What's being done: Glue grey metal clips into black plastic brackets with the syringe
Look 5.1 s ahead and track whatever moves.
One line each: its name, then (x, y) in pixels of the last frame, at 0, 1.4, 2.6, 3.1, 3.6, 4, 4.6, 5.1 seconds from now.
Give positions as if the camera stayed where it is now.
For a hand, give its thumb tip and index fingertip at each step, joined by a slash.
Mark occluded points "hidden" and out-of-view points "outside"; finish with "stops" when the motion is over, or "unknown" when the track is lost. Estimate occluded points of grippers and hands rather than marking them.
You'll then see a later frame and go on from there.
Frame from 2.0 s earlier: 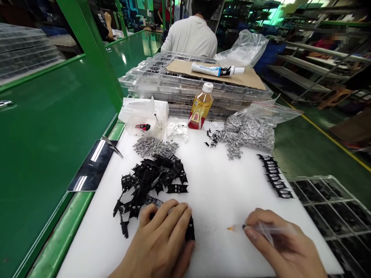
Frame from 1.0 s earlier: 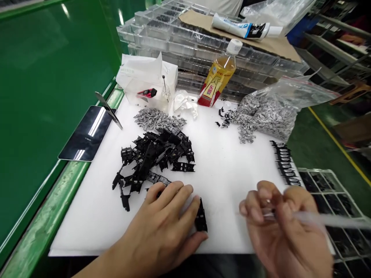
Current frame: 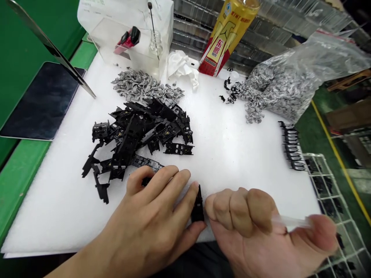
clear syringe with orange needle: (264, 219) (265, 226) (267, 230) (266, 231) (261, 236) (258, 220) (255, 224) (255, 226)
right hand: (349, 214)/(271, 235) (360, 230)/(278, 244) outside/(278, 252) (345, 242)/(277, 249) (352, 256)/(274, 259) (334, 228)/(269, 234) (324, 231)/(266, 240) (331, 227)/(270, 246)

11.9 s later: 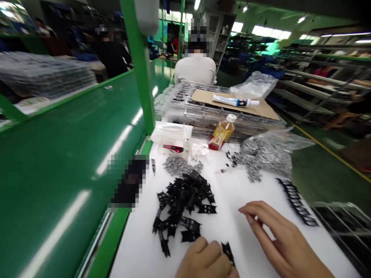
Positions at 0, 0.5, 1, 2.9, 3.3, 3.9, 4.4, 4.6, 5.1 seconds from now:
black plastic bracket: (228, 253) (235, 254) (235, 257) (235, 255) (234, 255) (235, 258) stops
small grey metal clip: hidden hidden hidden hidden (254, 179) (247, 229) (245, 246) (237, 265) hidden
left hand: (228, 259)/outside (232, 262)/(233, 251) (240, 270)/(232, 246) (239, 264)/(232, 245) (238, 264)/(231, 245) (239, 268)/(233, 245) (239, 271)/(233, 248) (238, 269)/(233, 247) (236, 268)/(233, 246)
right hand: (252, 223)/(241, 214) (256, 240)/(251, 238) (258, 242)/(250, 238) (268, 186)/(264, 185) (252, 176)/(257, 179) (252, 230)/(250, 236) (253, 248)/(248, 251) (248, 269)/(237, 272) (242, 265)/(237, 277)

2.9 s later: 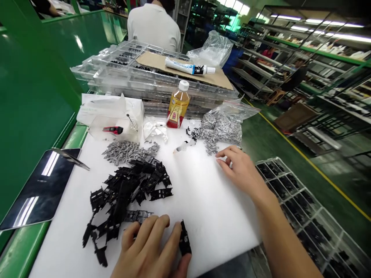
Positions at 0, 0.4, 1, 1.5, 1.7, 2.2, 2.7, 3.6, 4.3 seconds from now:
small grey metal clip: hidden (209, 154) (199, 206) (194, 226) (184, 250) hidden hidden (189, 245) (188, 243)
left hand: (187, 247)/(182, 228) (186, 247)/(182, 228) (187, 251)/(183, 228) (187, 253)/(183, 232) (186, 252)/(182, 231) (185, 252)/(182, 230) (183, 251)/(183, 230) (182, 254)/(185, 255) (181, 259)/(189, 254)
right hand: (220, 159)/(217, 158) (207, 152)/(212, 154) (203, 206)/(201, 212) (201, 225)/(196, 231) (195, 250)/(183, 259) (191, 246)/(186, 259) (190, 243)/(186, 256) (204, 246)/(190, 228) (204, 253)/(192, 249)

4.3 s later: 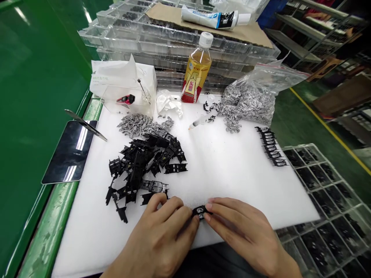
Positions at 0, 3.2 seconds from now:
left hand: (193, 226)/(201, 223) (83, 264)/(97, 246)
right hand: (216, 224)/(204, 220) (214, 152)/(216, 129)

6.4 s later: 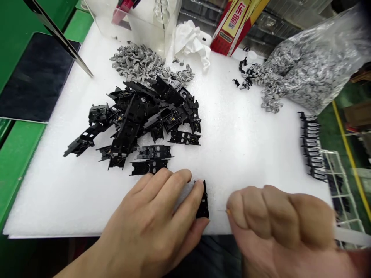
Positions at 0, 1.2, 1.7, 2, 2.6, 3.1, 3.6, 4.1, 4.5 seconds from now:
clear syringe with orange needle: (296, 227) (280, 223) (281, 224) (281, 227) (282, 227) (291, 235) (286, 235) (286, 236) (275, 241)

